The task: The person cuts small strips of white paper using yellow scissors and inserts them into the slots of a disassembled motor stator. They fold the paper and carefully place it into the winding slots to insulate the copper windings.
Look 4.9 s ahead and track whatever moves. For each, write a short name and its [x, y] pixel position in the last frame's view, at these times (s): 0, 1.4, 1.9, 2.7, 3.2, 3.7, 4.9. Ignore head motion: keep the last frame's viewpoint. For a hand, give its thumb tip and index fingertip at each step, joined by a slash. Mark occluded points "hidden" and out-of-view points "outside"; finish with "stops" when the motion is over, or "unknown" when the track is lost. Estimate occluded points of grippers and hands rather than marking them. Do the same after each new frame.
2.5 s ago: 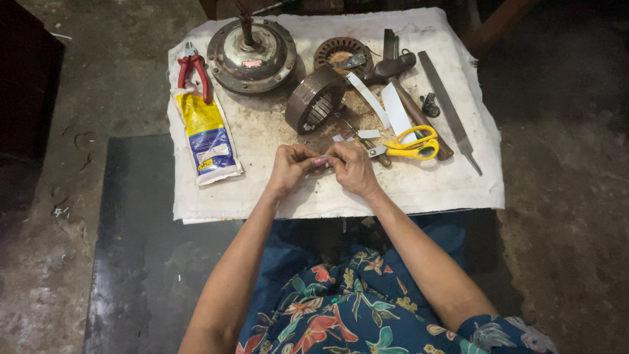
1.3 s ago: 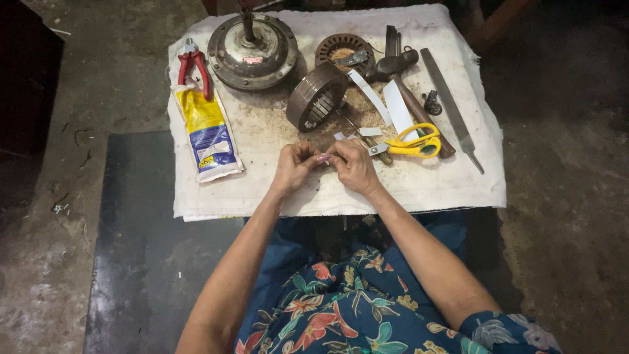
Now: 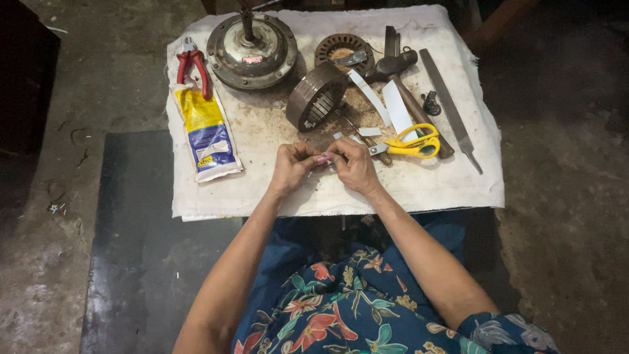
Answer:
left hand: [322, 157]/[321, 157] [322, 160]/[315, 155] [322, 159]/[320, 153] [324, 155]/[327, 149] [308, 160]/[316, 146] [312, 173]/[317, 160] [319, 174]/[327, 157]
right hand: [330, 155]/[331, 154] [326, 151]/[331, 156] [328, 146]/[333, 151] [330, 144]/[329, 148] [331, 169]/[333, 158] [344, 165]/[344, 160] [340, 153]/[340, 151]

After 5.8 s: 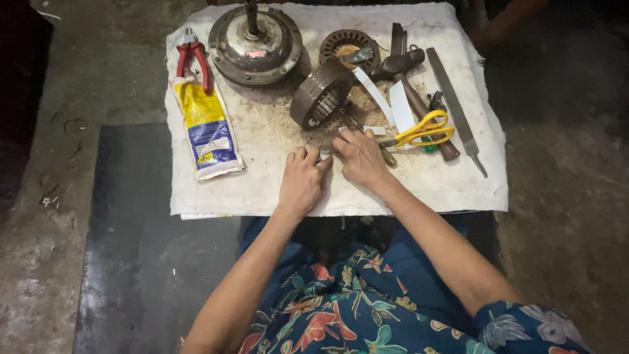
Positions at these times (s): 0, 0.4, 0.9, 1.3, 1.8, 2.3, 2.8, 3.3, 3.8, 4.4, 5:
yellow-handled scissors: [405, 138] [405, 143] [406, 143] [408, 149] [405, 152] [407, 150] [409, 151] [409, 149] [409, 149] [410, 145] [412, 131]
left hand: [324, 172]/[332, 158] [326, 174]/[332, 160] [328, 172]/[332, 160] [326, 173]/[332, 160] [327, 169]/[330, 158] [323, 172]/[326, 160] [329, 164]/[313, 125] [314, 168]/[309, 124] [318, 164]/[315, 129] [311, 172]/[311, 126] [315, 163]/[308, 138]
right hand: [344, 156]/[339, 148] [345, 151]/[344, 150] [346, 158]/[338, 150] [344, 157]/[338, 150] [352, 154]/[341, 150] [347, 155]/[343, 152] [347, 155]/[343, 156] [344, 160]/[340, 155] [340, 161]/[338, 155] [340, 170]/[347, 162] [330, 156]/[330, 152]

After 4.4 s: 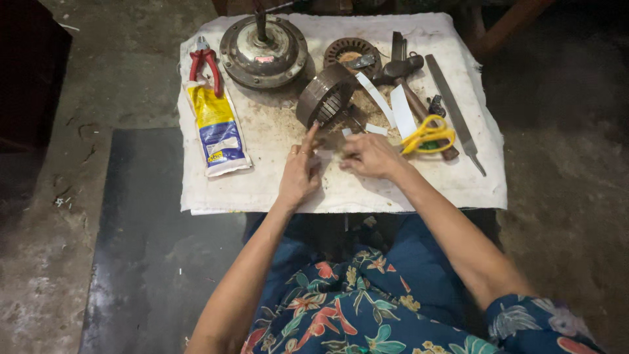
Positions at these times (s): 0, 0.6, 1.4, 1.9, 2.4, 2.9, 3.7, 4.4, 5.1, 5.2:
yellow-handled scissors: [411, 144] [413, 130] stops
left hand: [315, 169]/[314, 124] [318, 161]/[312, 136] [321, 152]/[318, 150] [318, 152]/[313, 151] [316, 153]/[315, 151] [317, 154]/[314, 152] [314, 156]/[315, 152] [316, 160]/[320, 152] stops
right hand: [342, 167]/[350, 160] [333, 153]/[333, 150] [336, 148]/[329, 144] [328, 159]/[329, 144] [329, 158]/[326, 148] [329, 162]/[329, 151] [331, 160]/[332, 156] [334, 159]/[336, 157] [331, 162]/[333, 159] [329, 162]/[335, 159]

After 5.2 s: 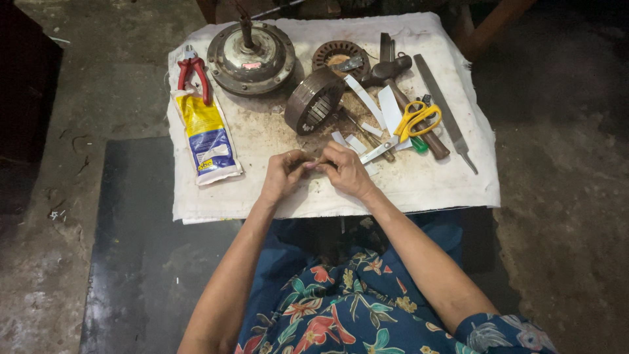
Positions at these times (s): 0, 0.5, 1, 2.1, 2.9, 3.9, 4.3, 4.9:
small white paper strip: [313, 165] [315, 165] [318, 163] [315, 162] [323, 128] hidden hidden hidden
left hand: [309, 165]/[312, 161] [307, 160]/[309, 159] [308, 161]/[311, 158] [310, 162]/[310, 161] [346, 92]/[339, 64] [317, 112]/[322, 83] stops
right hand: [320, 166]/[327, 164] [311, 176]/[314, 161] [314, 169]/[321, 161] [317, 167]/[318, 158] [329, 132]/[330, 130] [326, 134]/[325, 132] stops

